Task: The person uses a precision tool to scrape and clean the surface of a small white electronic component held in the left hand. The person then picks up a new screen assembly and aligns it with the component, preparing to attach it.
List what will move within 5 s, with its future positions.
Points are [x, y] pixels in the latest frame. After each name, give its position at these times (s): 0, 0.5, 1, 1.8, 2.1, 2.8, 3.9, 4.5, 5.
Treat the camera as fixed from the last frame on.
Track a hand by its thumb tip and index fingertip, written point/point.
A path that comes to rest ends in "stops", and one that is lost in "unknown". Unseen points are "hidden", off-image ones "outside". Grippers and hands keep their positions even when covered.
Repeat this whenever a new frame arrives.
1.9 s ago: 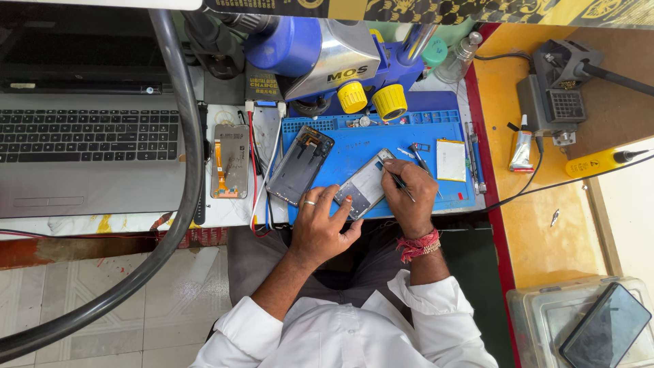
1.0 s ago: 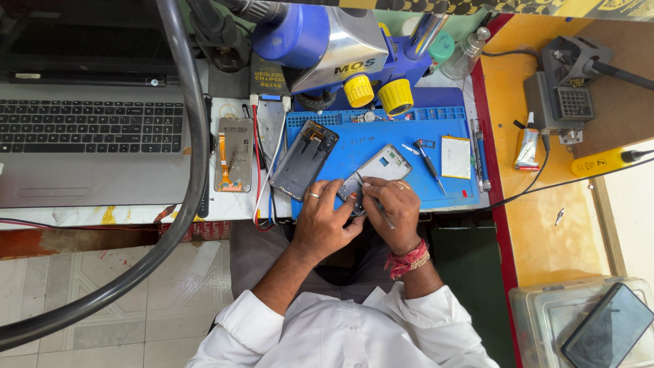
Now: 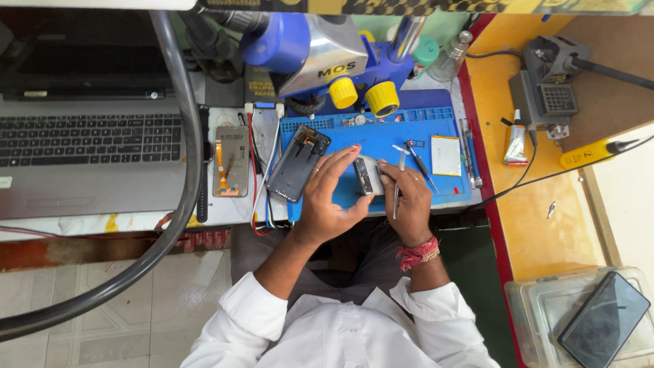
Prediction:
white phone mid-frame: [371, 176] [381, 165] [370, 190] [368, 188] stops
metal tweezers: [399, 186] [426, 194] [414, 200] [411, 180] [398, 171] [391, 173] [389, 176] [389, 183] [389, 189]
left hand: [367, 193]/[355, 150] [381, 199]/[395, 173] [360, 189]/[349, 135] [367, 171]/[355, 147] stops
right hand: [383, 175]/[382, 167] [414, 175]/[414, 167] [389, 191]/[393, 173] [397, 172]/[397, 163] [382, 165]/[386, 158] [377, 162]/[381, 158] [375, 167]/[376, 160] [375, 170]/[376, 163] [375, 176]/[376, 171]

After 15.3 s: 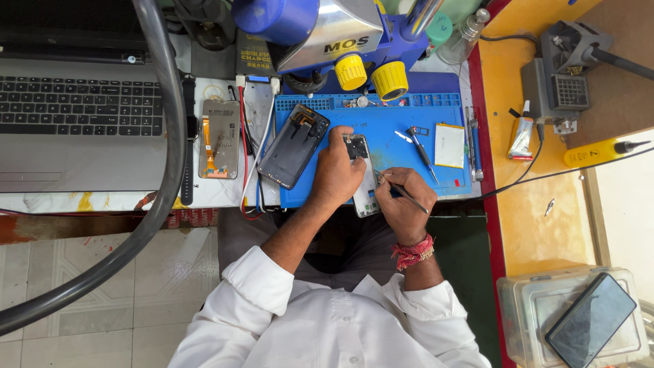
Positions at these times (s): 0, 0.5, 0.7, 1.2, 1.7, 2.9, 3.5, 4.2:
right hand: [384, 178]/[388, 175] [385, 181]/[389, 178] [385, 183]/[390, 180] [387, 186]/[392, 185] stops

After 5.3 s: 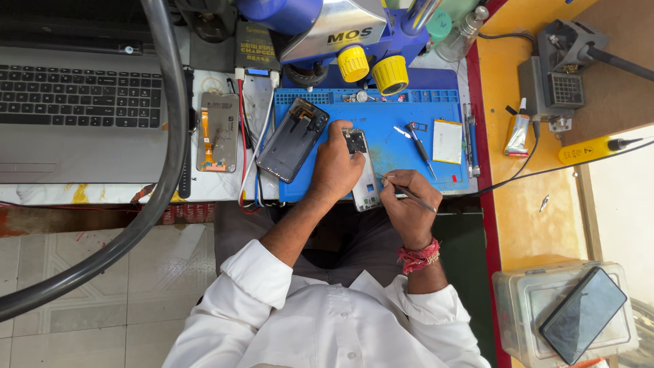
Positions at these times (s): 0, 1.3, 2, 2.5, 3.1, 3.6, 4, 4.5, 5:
metal tweezers: [409, 193] [391, 152] [394, 172] [393, 172] [392, 175] [392, 174] [391, 177] [393, 187] [396, 197]
right hand: [386, 179]/[390, 178] [371, 141]/[374, 137] [378, 159]/[381, 158] [377, 158]/[381, 156] [378, 162]/[382, 160] [378, 161]/[382, 159] [378, 163]/[382, 162] [379, 171]/[383, 171] [382, 180]/[385, 178]

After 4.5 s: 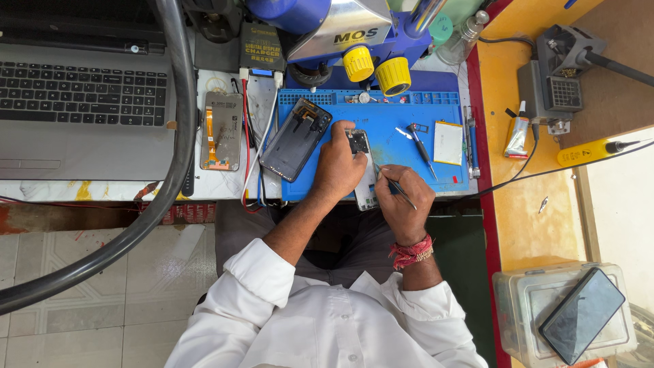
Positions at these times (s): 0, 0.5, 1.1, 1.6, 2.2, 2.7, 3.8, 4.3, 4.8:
white phone mid-frame: [362, 171] [361, 169] [362, 170] [361, 171] [363, 170] [379, 168] [357, 213] stops
metal tweezers: [396, 188] [399, 199] [406, 219] [407, 226] [415, 224] [434, 218] [383, 166] [384, 184] [374, 190]
left hand: [360, 154]/[350, 127] [361, 154]/[350, 126] [362, 153]/[350, 124] [361, 153]/[349, 125] [367, 153]/[356, 122] [375, 172]/[376, 169] [354, 196]/[351, 163] [350, 195]/[339, 175] [348, 196]/[339, 177]
right hand: [383, 173]/[386, 172] [385, 181]/[388, 180] [388, 196]/[393, 196] [391, 209]/[395, 209] [394, 213]/[396, 209] [417, 202]/[422, 201] [376, 160]/[371, 159] [363, 175]/[365, 164] [354, 180]/[355, 174]

